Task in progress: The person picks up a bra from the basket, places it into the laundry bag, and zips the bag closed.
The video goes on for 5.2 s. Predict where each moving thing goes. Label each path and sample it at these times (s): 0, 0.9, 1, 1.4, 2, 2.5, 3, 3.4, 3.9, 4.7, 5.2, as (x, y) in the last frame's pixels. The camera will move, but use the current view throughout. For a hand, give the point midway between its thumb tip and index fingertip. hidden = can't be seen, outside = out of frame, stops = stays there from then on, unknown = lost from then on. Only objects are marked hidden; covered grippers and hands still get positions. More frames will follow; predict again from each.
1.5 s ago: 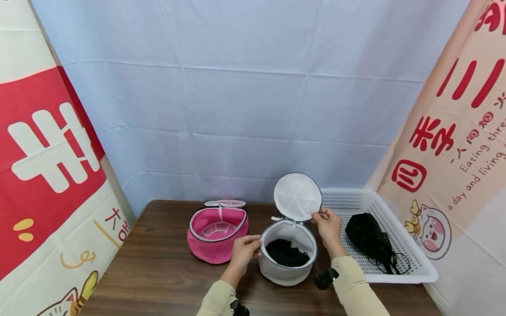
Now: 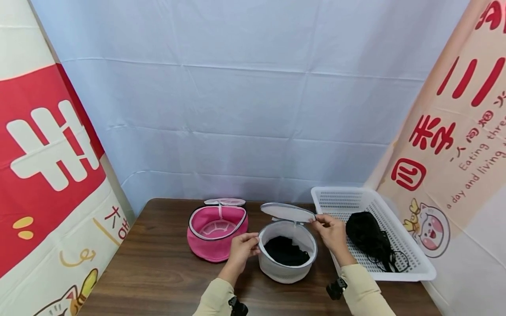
left hand: (264, 237) (263, 237) (264, 237) (267, 237) (267, 238) (267, 240) (266, 241) (266, 243) (266, 241) (271, 226) (276, 221)
right hand: (317, 219) (315, 227) (315, 228) (314, 229) (313, 224) (307, 223) (306, 225) (307, 231) (308, 232) (306, 227) (304, 226)

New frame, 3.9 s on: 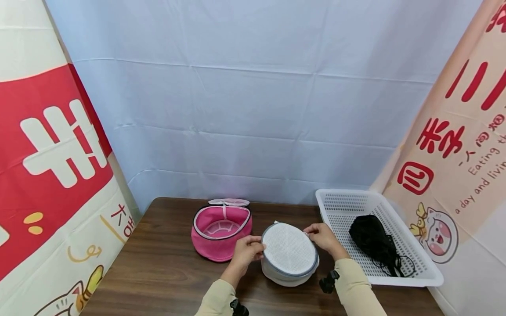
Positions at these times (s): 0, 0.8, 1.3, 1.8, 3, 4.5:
white mesh laundry bag: (289, 255) (289, 253) (287, 253) (287, 253) (283, 253) (281, 244)
left hand: (270, 242) (275, 228) (280, 222) (281, 226) (275, 224) (264, 222)

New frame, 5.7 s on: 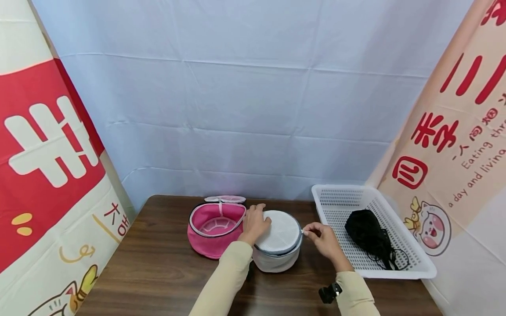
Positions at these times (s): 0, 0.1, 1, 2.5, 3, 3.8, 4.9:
left hand: (272, 211) (273, 212) (276, 213) (272, 220) (269, 220) (270, 222) (266, 222)
right hand: (311, 232) (311, 232) (309, 232) (311, 233) (313, 234) (316, 237) (315, 242)

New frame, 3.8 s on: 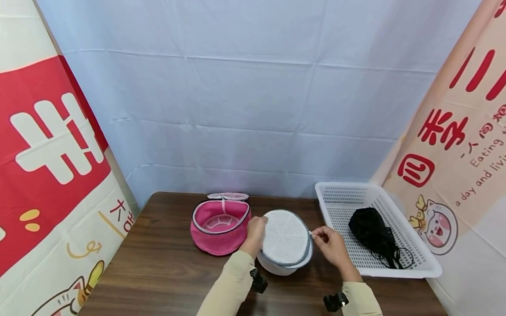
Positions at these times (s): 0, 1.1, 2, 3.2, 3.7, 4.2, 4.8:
left hand: (273, 219) (269, 220) (271, 210) (283, 207) (280, 214) (277, 214) (274, 213)

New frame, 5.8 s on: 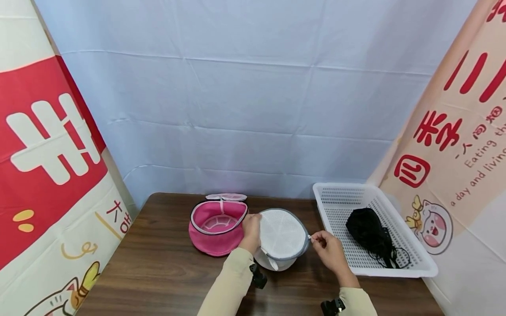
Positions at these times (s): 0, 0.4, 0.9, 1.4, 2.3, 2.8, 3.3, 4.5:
left hand: (267, 216) (263, 217) (262, 219) (264, 218) (280, 210) (278, 211) (278, 212) (266, 217)

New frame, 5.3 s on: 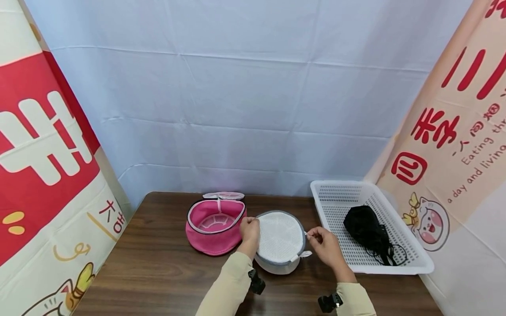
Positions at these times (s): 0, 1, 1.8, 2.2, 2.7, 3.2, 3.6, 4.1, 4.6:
left hand: (262, 221) (274, 207) (275, 212) (275, 213) (270, 212) (267, 213) (266, 215) (270, 214) (271, 216)

